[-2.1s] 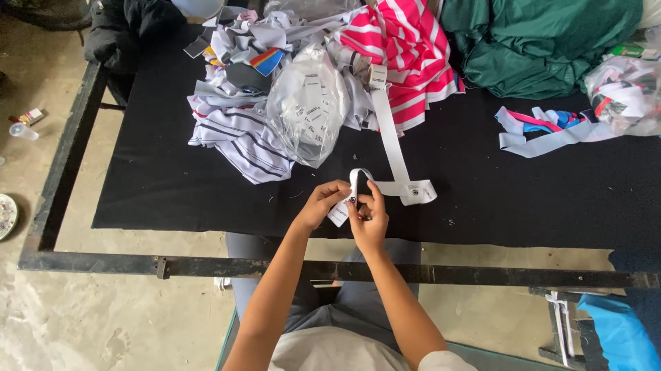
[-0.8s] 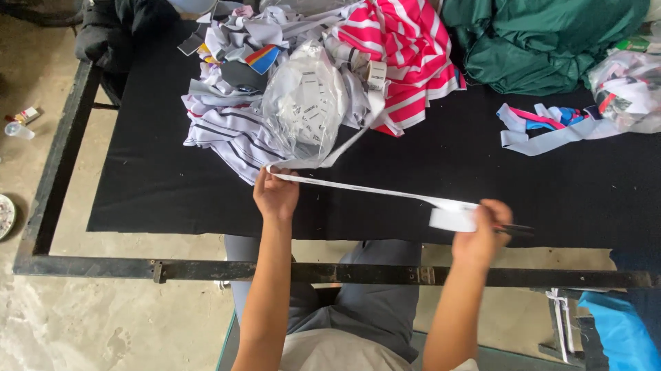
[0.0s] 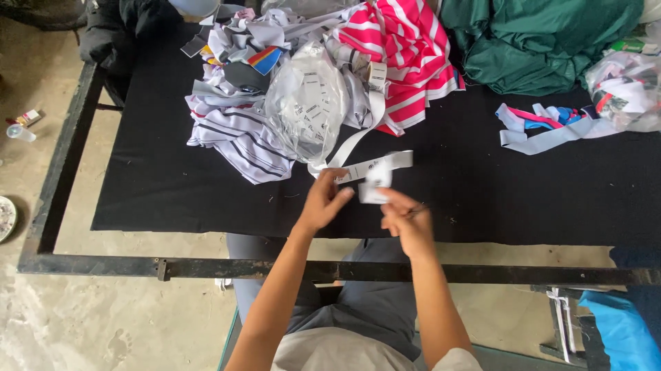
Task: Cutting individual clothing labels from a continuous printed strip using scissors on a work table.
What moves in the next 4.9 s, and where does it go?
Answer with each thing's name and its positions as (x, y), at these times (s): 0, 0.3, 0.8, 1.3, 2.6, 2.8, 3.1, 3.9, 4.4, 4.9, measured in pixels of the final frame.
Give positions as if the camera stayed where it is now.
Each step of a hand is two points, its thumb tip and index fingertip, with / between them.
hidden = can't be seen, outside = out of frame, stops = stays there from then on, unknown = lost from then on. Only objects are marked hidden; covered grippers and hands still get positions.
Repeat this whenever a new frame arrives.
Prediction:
white printed label strip: (356, 170) (353, 164) (347, 164) (414, 149) (384, 138) stops
small thread snip scissors: (411, 212) (380, 201) (368, 196) (489, 131) (364, 183) (365, 179) (360, 183) stops
left hand: (350, 190)/(347, 177) (329, 176)/(349, 183) (344, 184)/(342, 189) (356, 199)/(355, 203) (340, 183)/(336, 167) (339, 183)/(335, 164) (340, 186)/(338, 165) (349, 197)/(351, 174) stops
right hand: (386, 210)/(387, 188) (357, 196)/(360, 175) (346, 192)/(341, 173) (476, 110)/(485, 84) (361, 183)/(361, 180) (364, 179)/(361, 177) (358, 183)/(363, 184) (360, 191)/(362, 190) stops

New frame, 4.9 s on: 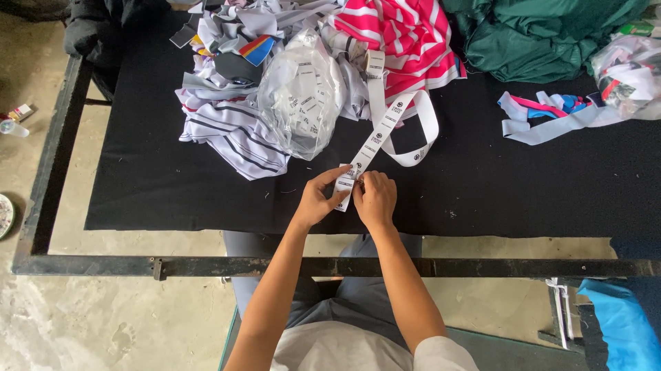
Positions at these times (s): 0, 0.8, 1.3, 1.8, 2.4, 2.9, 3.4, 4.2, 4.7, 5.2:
white printed label strip: (382, 131) (383, 131) (383, 131) (383, 131) (383, 131) (383, 131) (385, 128) (411, 161) (406, 154) (398, 155)
small thread snip scissors: (358, 180) (358, 180) (357, 180) (356, 180) (356, 180) (356, 181) (382, 182) (442, 183) (411, 175) hidden
left hand: (349, 193)/(349, 167) (349, 193)/(349, 167) (348, 193)/(349, 167) (350, 194)/(351, 169) (349, 195)/(349, 167) (348, 195)/(348, 165) (351, 199)/(355, 179) (297, 126)/(295, 125) (316, 147)/(317, 141) (342, 220)/(338, 207)
right hand: (358, 184)/(361, 183) (358, 185)/(361, 183) (359, 185)/(362, 185) (359, 187)/(361, 186) (358, 188)/(360, 186) (358, 185)/(360, 184) (361, 179)/(358, 161) (427, 165)/(426, 156) (392, 168)/(391, 156) (365, 173)/(365, 162)

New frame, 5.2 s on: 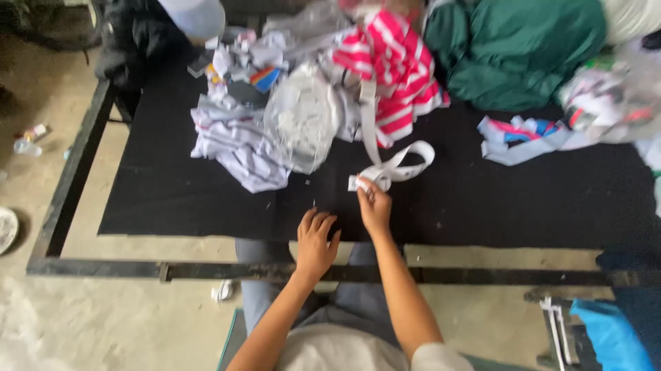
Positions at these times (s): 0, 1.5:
left hand: (337, 230)/(334, 217) (351, 212)/(340, 179)
right hand: (358, 187)/(358, 176) (353, 198)/(347, 188)

